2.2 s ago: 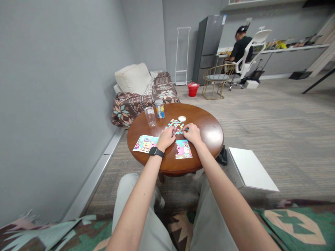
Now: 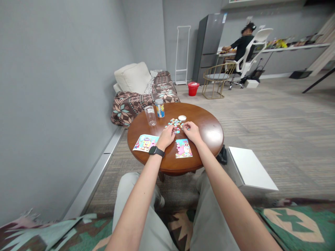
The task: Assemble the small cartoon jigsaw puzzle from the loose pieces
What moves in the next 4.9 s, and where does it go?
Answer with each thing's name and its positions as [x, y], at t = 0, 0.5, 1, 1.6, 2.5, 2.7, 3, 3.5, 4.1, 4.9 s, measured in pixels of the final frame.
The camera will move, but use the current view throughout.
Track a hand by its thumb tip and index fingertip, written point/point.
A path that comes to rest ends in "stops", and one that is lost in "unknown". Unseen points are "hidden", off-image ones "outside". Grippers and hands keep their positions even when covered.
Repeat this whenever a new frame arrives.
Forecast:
right hand: [184, 128]/[182, 127] [183, 129]/[181, 128] [182, 130]/[180, 130] [184, 130]/[181, 128] [180, 130]/[179, 130] [180, 130]/[178, 130] stops

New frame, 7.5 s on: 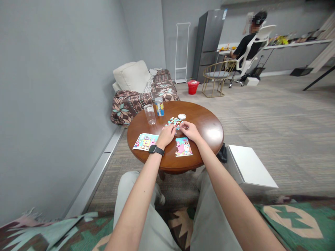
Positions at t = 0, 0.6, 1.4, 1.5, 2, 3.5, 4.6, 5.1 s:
right hand: [180, 128]/[180, 128] [181, 129]/[179, 127] [181, 129]/[179, 128] [181, 129]/[179, 128] [181, 128]/[179, 126] [188, 131]/[185, 125] [182, 130]/[178, 127] [184, 131]/[179, 127]

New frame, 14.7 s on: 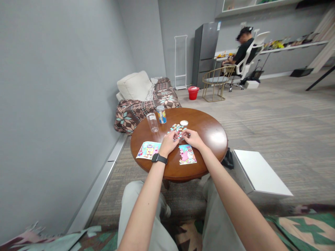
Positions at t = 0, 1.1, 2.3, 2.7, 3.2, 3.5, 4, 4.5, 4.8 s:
left hand: [178, 139]/[178, 138] [179, 137]/[179, 142] [173, 137]/[177, 135] [171, 137]/[174, 136] [176, 141]/[179, 138] stops
right hand: [183, 137]/[181, 136] [182, 136]/[181, 136] [191, 137]/[187, 131] [191, 136]/[187, 131] [190, 135]/[186, 132] [189, 136]/[185, 133] [188, 137]/[184, 134] stops

